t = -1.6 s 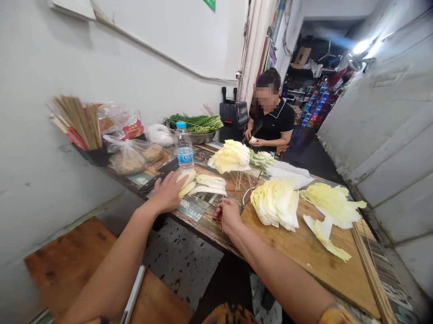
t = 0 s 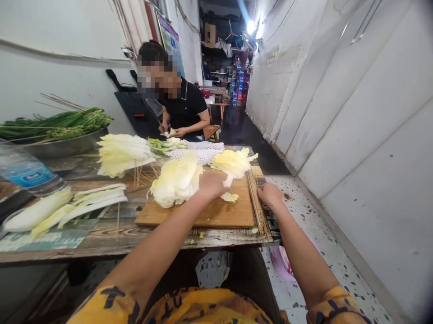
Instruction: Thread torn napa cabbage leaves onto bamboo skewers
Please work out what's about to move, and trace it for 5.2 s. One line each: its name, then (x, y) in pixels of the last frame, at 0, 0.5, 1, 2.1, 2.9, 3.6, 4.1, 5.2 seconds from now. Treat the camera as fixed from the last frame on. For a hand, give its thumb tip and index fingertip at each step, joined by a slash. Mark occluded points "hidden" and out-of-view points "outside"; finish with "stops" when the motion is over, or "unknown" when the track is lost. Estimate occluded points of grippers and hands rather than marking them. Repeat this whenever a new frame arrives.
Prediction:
bamboo skewer: hidden hidden hidden (259, 181) (213, 234) (220, 239) (221, 238) (222, 242)
torn cabbage leaf strip: (228, 182) (223, 185) (219, 188) (203, 208) (201, 239) (192, 250) (193, 251) (197, 252)
left hand: (231, 188)/(224, 184) (226, 187)/(217, 185) (225, 180)/(222, 181) (209, 198)/(208, 194) (207, 222)/(210, 226) (201, 228)/(206, 227) (202, 229)/(207, 229) (206, 235)/(212, 239)
right hand: (258, 190)/(262, 189) (256, 189)/(258, 188) (256, 187)/(259, 188) (254, 168)/(255, 167) (218, 241)/(213, 238) (234, 250)/(225, 238) (234, 248)/(224, 237) (233, 252)/(221, 243)

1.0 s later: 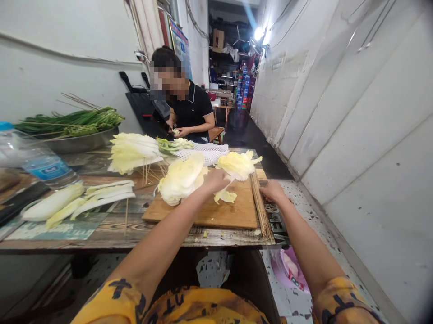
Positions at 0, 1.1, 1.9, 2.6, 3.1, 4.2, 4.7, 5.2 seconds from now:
bamboo skewer: hidden (263, 184) (218, 233) (225, 238) (225, 237) (227, 240) (226, 238) (243, 230)
torn cabbage leaf strip: (223, 189) (208, 207) (206, 237) (197, 247) (198, 248) (202, 250) (202, 244) (230, 244)
left hand: (230, 181)/(226, 182) (215, 197)/(213, 193) (213, 221)/(215, 225) (207, 226)/(211, 225) (208, 227)/(212, 228) (211, 233)/(216, 237) (210, 229)/(213, 232) (221, 221)/(229, 214)
right hand: (259, 190)/(262, 190) (259, 171)/(260, 170) (222, 239)/(217, 237) (238, 249)/(229, 237) (238, 248)/(228, 237) (237, 251)/(225, 242) (235, 246)/(225, 240) (251, 243)/(244, 240)

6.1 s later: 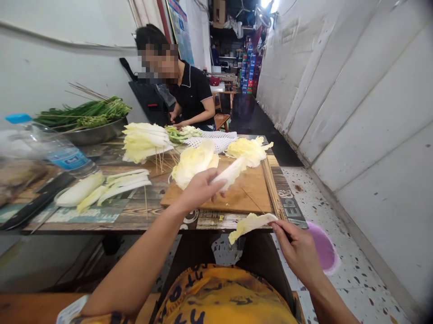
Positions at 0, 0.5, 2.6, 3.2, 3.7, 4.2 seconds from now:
bamboo skewer: (262, 212) (259, 213) (304, 213) (294, 210) (286, 213) (287, 217)
torn cabbage leaf strip: (252, 224) (248, 225) (288, 217) (279, 212) (273, 218) (272, 221)
torn cabbage leaf strip: (230, 174) (231, 201) (231, 194) (231, 194) (231, 194) (239, 200)
stack of torn cabbage leaves: (247, 151) (247, 151) hidden (243, 160) (242, 166) (238, 165)
left hand: (228, 181)/(228, 180) (230, 202)/(226, 191) unknown
right hand: (275, 226)/(269, 224) (270, 225)/(264, 224) (310, 225)/(304, 219) (302, 220)/(297, 215) (297, 225)/(290, 221) (297, 230)/(291, 225)

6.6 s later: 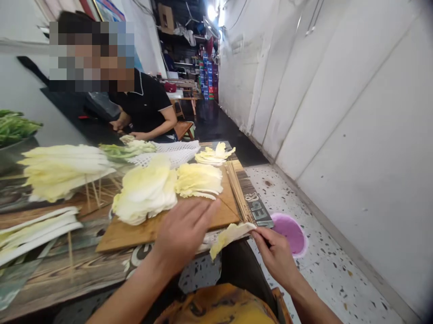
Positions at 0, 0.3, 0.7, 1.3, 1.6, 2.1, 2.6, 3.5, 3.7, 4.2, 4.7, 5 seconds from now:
bamboo skewer: (244, 221) (247, 222) (242, 224) (230, 239) (227, 237) (227, 235) (226, 235) (226, 237) (226, 237) (232, 224) (239, 222) (239, 223)
torn cabbage leaf strip: (231, 236) (235, 232) (231, 239) (223, 260) (223, 259) (223, 258) (222, 260) (220, 269) (218, 271) (226, 250) (233, 245) (233, 247)
torn cabbage leaf strip: hidden hidden (208, 194) (189, 242) (188, 241) (187, 240) (188, 239) (192, 243) (195, 244) (220, 244) (227, 240) (228, 240)
left hand: (209, 211)/(218, 201) (210, 198)/(213, 196) (208, 199)/(213, 198) (198, 223)/(199, 228) (196, 221)/(199, 224) (194, 221)/(197, 223) (195, 222)/(197, 225) (201, 227)/(203, 235) (206, 230)/(207, 242) (207, 216)/(211, 208) (211, 189)/(210, 192) (206, 199)/(209, 201)
right hand: (254, 233)/(246, 232) (257, 232)/(251, 231) (253, 236)/(245, 232) (242, 248)/(235, 250) (242, 247)/(235, 247) (241, 246)/(235, 246) (241, 247)/(234, 248) (238, 249)/(228, 249) (237, 247)/(225, 248) (243, 237)/(234, 238) (251, 236)/(243, 234) (251, 237)/(242, 234)

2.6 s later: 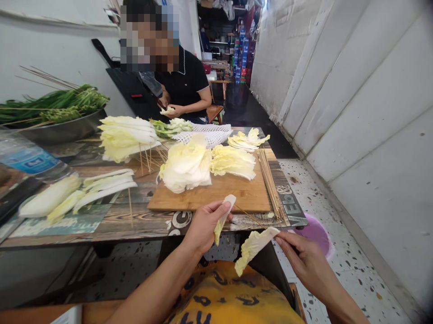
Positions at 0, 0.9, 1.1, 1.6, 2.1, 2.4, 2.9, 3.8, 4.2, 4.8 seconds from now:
bamboo skewer: (260, 223) (262, 225) (262, 225) (270, 213) (277, 213) (276, 214) (269, 217) (269, 218) (270, 220) (267, 217)
torn cabbage leaf strip: (256, 246) (254, 254) (253, 255) (262, 238) (269, 235) (268, 236) (265, 238) (265, 244) (265, 247) (258, 242)
torn cabbage leaf strip: (225, 218) (229, 222) (232, 224) (255, 230) (262, 228) (263, 228) (258, 230) (259, 235) (259, 238) (252, 233)
torn cabbage leaf strip: hidden hidden hidden hidden hidden (232, 199) (230, 208) (232, 209) (233, 214) (240, 224)
left hand: (233, 203)/(233, 206) (239, 210)/(239, 217) (244, 213)/(243, 225) (245, 200)/(248, 193) (246, 175)/(244, 178) (246, 183)/(246, 186) (244, 193)/(244, 193) (245, 196)/(244, 197) (249, 202)/(247, 205) (259, 211)/(258, 211)
right hand: (278, 239)/(268, 237) (275, 240)/(263, 237) (275, 238)/(260, 235) (282, 229)/(270, 228) (292, 231)/(279, 226) (290, 231)/(278, 226) (285, 234)/(273, 227) (286, 236)/(273, 232) (285, 237)/(272, 235) (279, 230)/(265, 226)

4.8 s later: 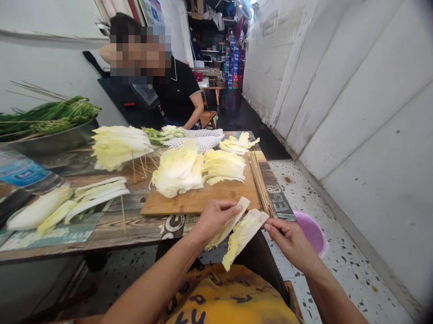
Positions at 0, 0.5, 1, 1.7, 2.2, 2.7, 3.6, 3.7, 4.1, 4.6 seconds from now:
bamboo skewer: (254, 214) (256, 210) (254, 209) (264, 206) (258, 208) (256, 207) (256, 211) stops
torn cabbage leaf strip: (246, 238) (246, 234) (246, 235) (256, 228) (251, 233) (250, 233) (249, 237) (249, 237) (247, 240) (247, 241)
torn cabbage leaf strip: (241, 230) (242, 227) (242, 228) (251, 219) (246, 224) (244, 224) (244, 228) (244, 228) (241, 230) (241, 232)
torn cabbage leaf strip: (229, 222) (231, 216) (240, 214) (245, 212) (240, 216) (238, 217) (238, 221) (238, 222) (235, 223) (235, 225)
torn cabbage leaf strip: hidden hidden hidden hidden (224, 197) (223, 198) (224, 202) (224, 202) (226, 206) (224, 210)
left hand: (245, 209)/(247, 210) (246, 201)/(247, 211) (252, 206)/(247, 220) (237, 177)/(237, 181) (236, 186)/(236, 190) (234, 186)/(234, 189) (235, 191)/(234, 194) (236, 192)/(235, 195) (239, 196)/(237, 199) (237, 197)/(234, 206)
right hand: (265, 225)/(253, 224) (266, 222)/(256, 223) (266, 224)/(259, 229) (277, 222)/(271, 228) (271, 225)/(262, 223) (270, 225)/(260, 222) (270, 227)/(260, 224) (269, 227)/(259, 225) (268, 226)/(258, 227) (268, 227)/(259, 232)

